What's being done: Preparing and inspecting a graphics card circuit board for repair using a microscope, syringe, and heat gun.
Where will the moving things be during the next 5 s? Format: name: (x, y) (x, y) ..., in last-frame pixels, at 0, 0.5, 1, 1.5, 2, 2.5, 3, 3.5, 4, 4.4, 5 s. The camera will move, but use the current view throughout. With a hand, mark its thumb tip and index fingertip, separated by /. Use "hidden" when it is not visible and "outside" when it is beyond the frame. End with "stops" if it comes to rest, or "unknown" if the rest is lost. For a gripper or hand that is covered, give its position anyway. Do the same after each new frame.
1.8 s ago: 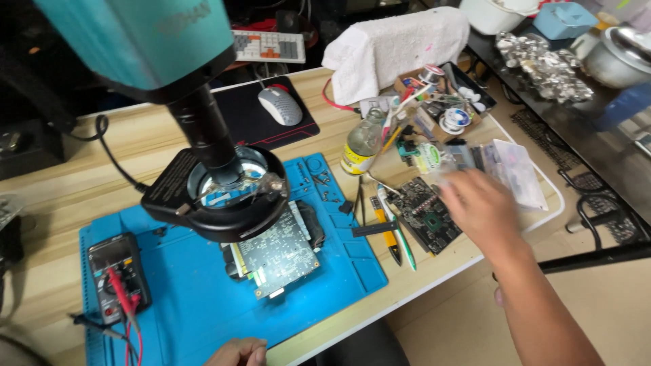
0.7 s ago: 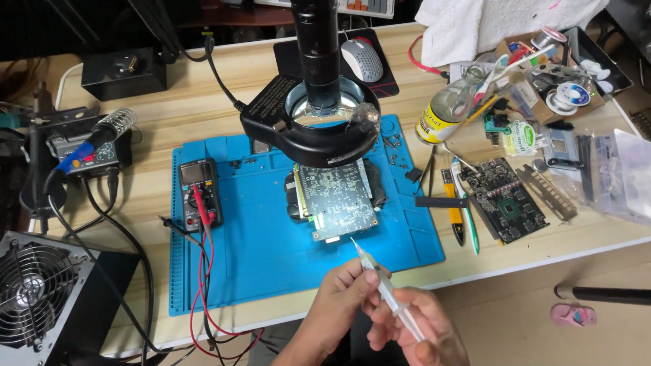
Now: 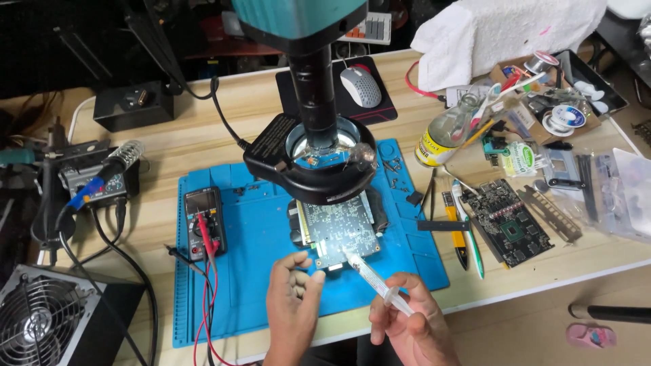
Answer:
clear plastic syringe: (377, 283) (379, 278) (372, 277) (371, 276) (372, 276) (371, 276) (372, 272) (401, 271) (477, 228) (475, 215) (466, 217)
left hand: (317, 273)/(305, 254) (324, 274)/(311, 254) (325, 273)/(317, 255) stops
right hand: (420, 318)/(388, 285) (415, 307)/(387, 278) (413, 308)/(384, 278) (414, 307)/(385, 277) (413, 308)/(385, 278) (415, 308)/(386, 277) (414, 305)/(386, 274) (432, 312)/(411, 290) (464, 270)/(461, 253) (483, 253)/(474, 238) (449, 250)/(452, 228)

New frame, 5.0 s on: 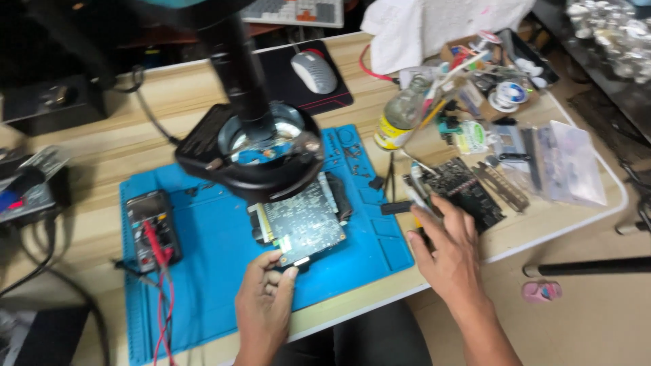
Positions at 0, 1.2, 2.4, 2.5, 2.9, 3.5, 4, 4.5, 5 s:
clear plastic syringe: (423, 197) (441, 267) (439, 193) stops
graphics card circuit board: (300, 219) (297, 213) (301, 216) (298, 216) (306, 211) (294, 243) stops
left hand: (290, 270)/(281, 254) (289, 274)/(276, 255) (290, 275)/(278, 250) (289, 276)/(275, 251) (285, 279)/(276, 254) (255, 276)/(245, 257) stops
right hand: (410, 232)/(411, 209) (400, 276)/(389, 255) (340, 245)/(341, 208) (326, 250)/(316, 212) (342, 228)/(321, 210) (338, 241)/(333, 248) (331, 249)/(326, 245) (329, 251)/(322, 239) (330, 250)/(322, 238)

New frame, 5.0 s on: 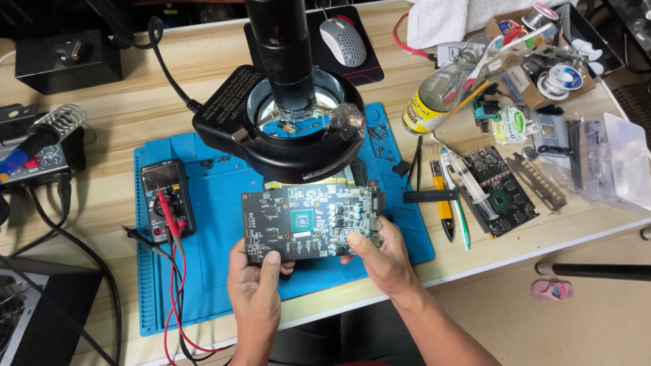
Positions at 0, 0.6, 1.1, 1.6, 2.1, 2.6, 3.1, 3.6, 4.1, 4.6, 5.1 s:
graphics card circuit board: (310, 221) (311, 221) (311, 221) (311, 221) (313, 220) (311, 219) (311, 219) (310, 219) (310, 219) (303, 225) (249, 226)
left hand: (272, 253)/(260, 232) (273, 254)/(261, 232) (274, 254)/(262, 233) (275, 252)/(260, 229) (276, 253)/(259, 228) (275, 253)/(259, 228) (275, 253)/(259, 228) (274, 252)/(261, 229) (274, 252)/(261, 230) (266, 255)/(252, 232) (233, 267)/(217, 248)
right hand: (350, 236)/(342, 223) (351, 235)/(342, 220) (352, 234)/(342, 215) (353, 236)/(344, 215) (354, 235)/(345, 215) (354, 242)/(347, 217) (356, 243)/(347, 214) (354, 242)/(346, 212) (354, 242)/(345, 212) (352, 244)/(344, 205) (377, 234)/(364, 189)

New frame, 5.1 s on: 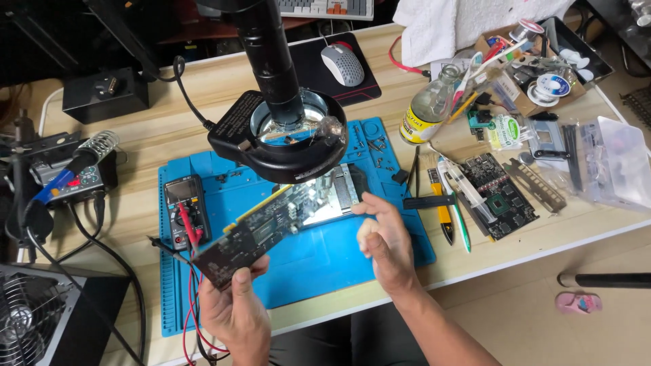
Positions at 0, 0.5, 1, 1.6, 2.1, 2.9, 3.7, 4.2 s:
graphics card circuit board: (259, 232) (314, 216) (320, 217) (320, 221) (320, 232) (319, 226) (316, 226) (334, 238)
black cooler with metal heatsink: (323, 197) (323, 197) (323, 197) (323, 197) (323, 197) (317, 214) (321, 235) (321, 235)
left hand: (246, 269)/(232, 252) (284, 257)/(293, 238) (312, 266)/(306, 232) (302, 257)/(287, 225) (300, 275)/(288, 246) (312, 274)/(285, 234) (290, 194)/(282, 183) (292, 255)/(291, 246)
right hand: (375, 235)/(364, 196) (365, 224)/(364, 200) (361, 228)/(360, 205) (358, 231)/(356, 206) (356, 249)/(359, 223) (352, 249)/(353, 233) (338, 302)/(333, 269) (372, 239)/(367, 212)

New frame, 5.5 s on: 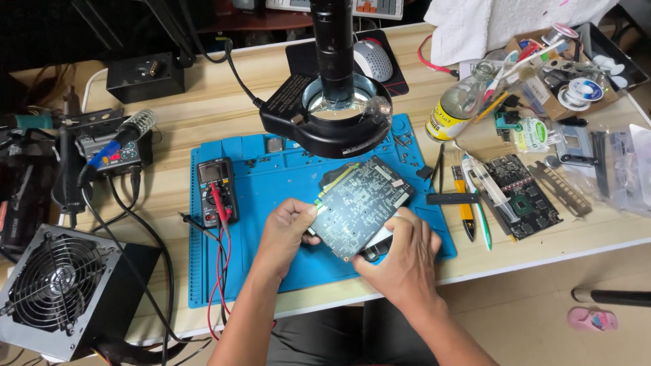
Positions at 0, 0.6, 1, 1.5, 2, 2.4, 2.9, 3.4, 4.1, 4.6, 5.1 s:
graphics card circuit board: (359, 207) (354, 202) (355, 203) (354, 203) (356, 203) (353, 205) (358, 201) (354, 197) stops
black cooler with metal heatsink: (366, 216) (370, 201) (360, 198) (354, 191) (353, 178) stops
flat black bar tool: (452, 198) (452, 198) (455, 204) (454, 214) stops
left hand: (315, 208)/(315, 213) (330, 229)/(322, 210) (331, 226)/(322, 206) (324, 223)/(318, 209) (324, 227)/(319, 209) (319, 228)/(320, 217) (327, 225)/(321, 211) (326, 223)/(321, 206) (335, 231)/(323, 205) (335, 229)/(318, 200) (332, 227)/(318, 200)
right hand: (356, 259)/(392, 226) (387, 235)/(389, 198) (389, 229)/(389, 194) (392, 224)/(393, 192) (395, 221)/(387, 209) (388, 224)/(387, 219) (394, 217)/(390, 197) (386, 228)/(389, 192) (380, 238)/(391, 192) (377, 236)/(385, 189) (379, 234)/(385, 190)

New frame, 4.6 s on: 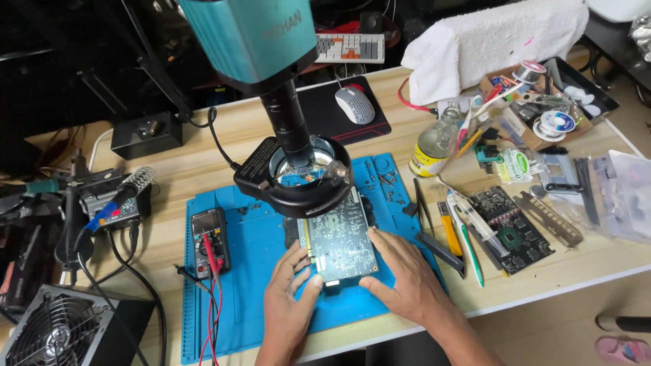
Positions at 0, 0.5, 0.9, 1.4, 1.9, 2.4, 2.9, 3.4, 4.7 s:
left hand: (320, 275)/(305, 246) (318, 273)/(305, 246) (316, 271)/(303, 245) (316, 268)/(307, 243) (310, 256)/(300, 229) (311, 253)/(302, 224) (313, 249)/(301, 223) (315, 253)/(302, 225) (313, 254)/(300, 228)

